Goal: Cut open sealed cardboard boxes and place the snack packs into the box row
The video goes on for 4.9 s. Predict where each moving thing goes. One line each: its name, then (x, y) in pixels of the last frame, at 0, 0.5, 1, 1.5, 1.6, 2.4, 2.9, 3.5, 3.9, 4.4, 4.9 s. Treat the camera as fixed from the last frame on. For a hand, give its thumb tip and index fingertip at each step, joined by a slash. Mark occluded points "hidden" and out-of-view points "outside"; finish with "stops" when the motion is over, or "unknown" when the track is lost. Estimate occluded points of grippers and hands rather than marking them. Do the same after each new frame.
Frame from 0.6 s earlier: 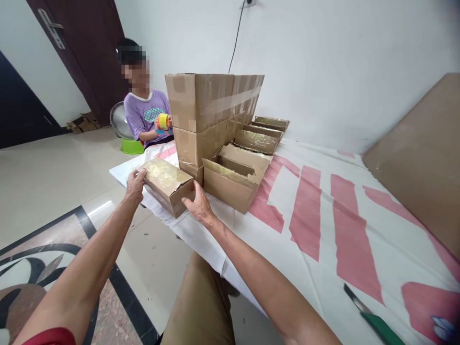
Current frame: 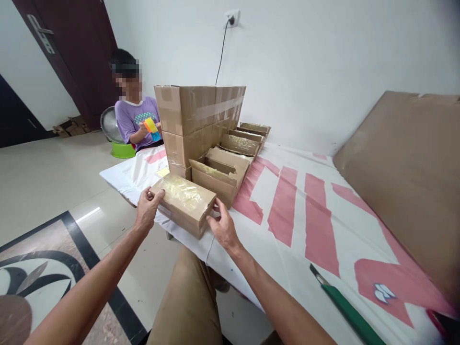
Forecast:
small taped cardboard box: (184, 203) (236, 232) (269, 250) (277, 253) (263, 247) (289, 255) (238, 216) (268, 243) (292, 261) (296, 261) (296, 261)
small blue and white sticker: hidden hidden hidden hidden hidden hidden (222, 235) (222, 235) (224, 242) (234, 272) outside
left hand: (164, 189)/(158, 186) (215, 220)/(198, 205) (229, 235)/(226, 224) (232, 232)/(228, 222) (231, 232)/(227, 225) (237, 238)/(230, 235) (266, 284)/(263, 263) (241, 263)/(242, 240) (222, 248)/(222, 246) (233, 266)/(231, 273) outside
right hand: (208, 217)/(212, 197) (275, 246)/(272, 224) (321, 277)/(302, 256) (344, 296)/(327, 280) (353, 306)/(341, 290) (306, 315)/(312, 289) unknown

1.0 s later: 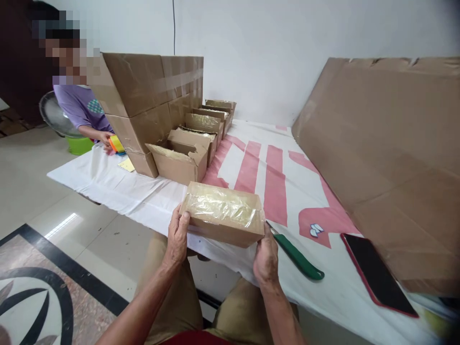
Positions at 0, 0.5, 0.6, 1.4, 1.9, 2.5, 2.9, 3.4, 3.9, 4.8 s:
small taped cardboard box: (223, 214) (231, 215) (224, 213) (237, 213) (176, 186) (216, 207) (242, 218) stops
small blue and white sticker: hidden hidden hidden hidden (186, 211) (186, 211) (193, 217) (194, 239) (266, 292) (320, 229)
left hand: (186, 209)/(188, 200) (191, 205)/(191, 198) (191, 206)/(191, 200) (194, 209)/(191, 208) (215, 241)/(212, 224) (201, 230)/(200, 211) (192, 222)/(193, 221) (193, 234)/(194, 241) (263, 292)/(257, 297) (256, 287)/(251, 301)
right hand: (266, 225)/(255, 213) (281, 235)/(273, 227) (287, 240)/(282, 231) (255, 257)/(262, 237) unknown

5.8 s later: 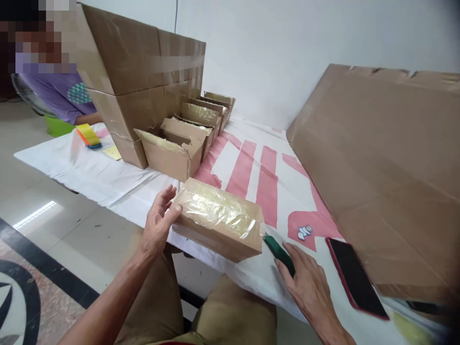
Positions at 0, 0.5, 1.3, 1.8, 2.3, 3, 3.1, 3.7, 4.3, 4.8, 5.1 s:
small taped cardboard box: (218, 219) (223, 219) (215, 222) (219, 223) (222, 219) (223, 221) (222, 220) (221, 221) (220, 220) (219, 221) (226, 229)
purple tissue pack: hidden hidden hidden hidden hidden hidden hidden (219, 219) (216, 216) (212, 215) (227, 211)
green utility knife: (279, 253) (319, 241) (217, 195) (215, 199) (283, 222) (278, 252) (286, 264) stops
left hand: (180, 203)/(173, 186) (190, 201)/(194, 179) (192, 203)/(198, 182) (189, 205)/(197, 183) (189, 204)/(194, 185) (188, 209)/(180, 200) (188, 208)/(180, 199) (179, 219)/(173, 220) (175, 221)/(176, 220) (179, 218)/(176, 220) (186, 218)/(184, 219)
right hand: (279, 256)/(279, 244) (321, 235)/(312, 232) (223, 198)/(221, 201) (222, 203)/(226, 210) (281, 224)/(301, 228) (279, 253)/(274, 243) (284, 245)/(276, 232) (259, 185)/(261, 203) (233, 215)/(233, 217) (229, 213)/(229, 220) (244, 195)/(245, 200)

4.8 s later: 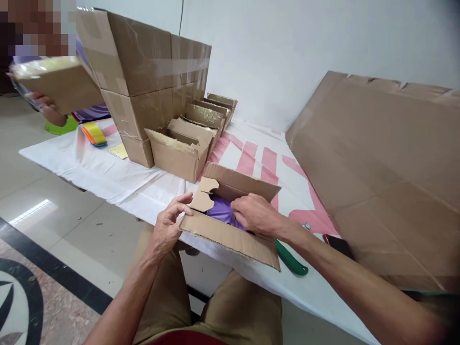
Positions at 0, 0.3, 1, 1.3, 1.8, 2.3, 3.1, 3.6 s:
small taped cardboard box: (59, 84) (59, 84) (59, 84) (59, 84) (144, 171) (107, 162) stops
purple tissue pack: (224, 213) (243, 208) (310, 298) (254, 234) (270, 196) (240, 193) (157, 168) (171, 172)
left hand: (195, 215)/(190, 217) (199, 215)/(197, 216) (229, 271)/(211, 182) (213, 227)/(197, 183) (176, 188)/(175, 171) (128, 170)/(129, 156) (139, 188)/(126, 150) (169, 190)/(158, 176)
right hand: (238, 212)/(237, 219) (254, 194)/(255, 200) (295, 219)/(295, 228) (306, 260)/(265, 183) (299, 197)/(298, 174) (269, 194)/(269, 175) (186, 192)/(184, 139) (181, 172)/(186, 161)

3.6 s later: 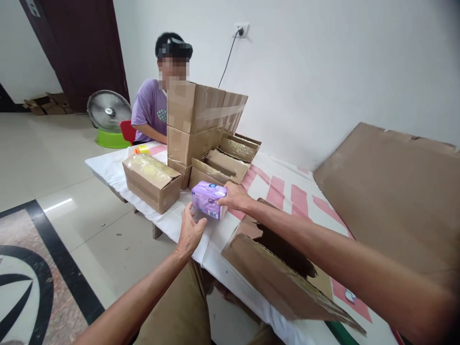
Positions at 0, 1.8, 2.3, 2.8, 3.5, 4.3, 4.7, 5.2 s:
small taped cardboard box: (280, 266) (280, 266) (280, 266) (276, 268) (330, 257) (277, 278) (278, 276) (297, 282)
purple tissue pack: (209, 200) (221, 190) (227, 181) (228, 182) stops
left hand: (203, 217)/(193, 201) (216, 197)/(208, 191) (225, 188)/(217, 181) unknown

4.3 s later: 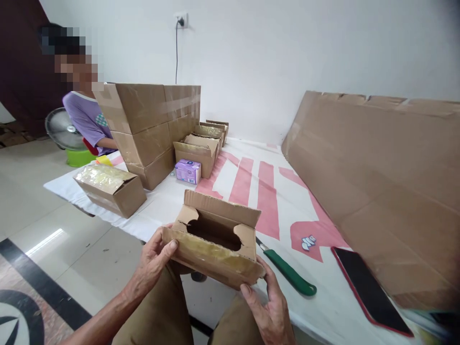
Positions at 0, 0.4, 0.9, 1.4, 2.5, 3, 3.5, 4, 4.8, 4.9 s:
small taped cardboard box: (214, 241) (215, 240) (211, 238) (211, 229) (182, 180) (178, 178) (179, 173) stops
small taped cardboard box: (110, 189) (110, 189) (110, 189) (110, 189) (110, 189) (110, 189) (110, 189) (110, 189) (119, 191) (125, 197)
left hand: (175, 239)/(176, 229) (178, 242)/(180, 230) (167, 246)/(169, 231) (175, 236)/(177, 224) (161, 186)/(159, 181) (169, 204)/(163, 192) (178, 201)/(173, 189) (174, 210)/(176, 196) (85, 179)/(88, 179) (92, 189)/(94, 186)
right hand: (245, 279)/(253, 254) (244, 275)/(254, 251) (251, 286)/(260, 245) (251, 257)/(263, 212) (201, 195)/(211, 170) (195, 201)/(199, 188) (196, 195)/(197, 189) (199, 196)/(199, 192) unknown

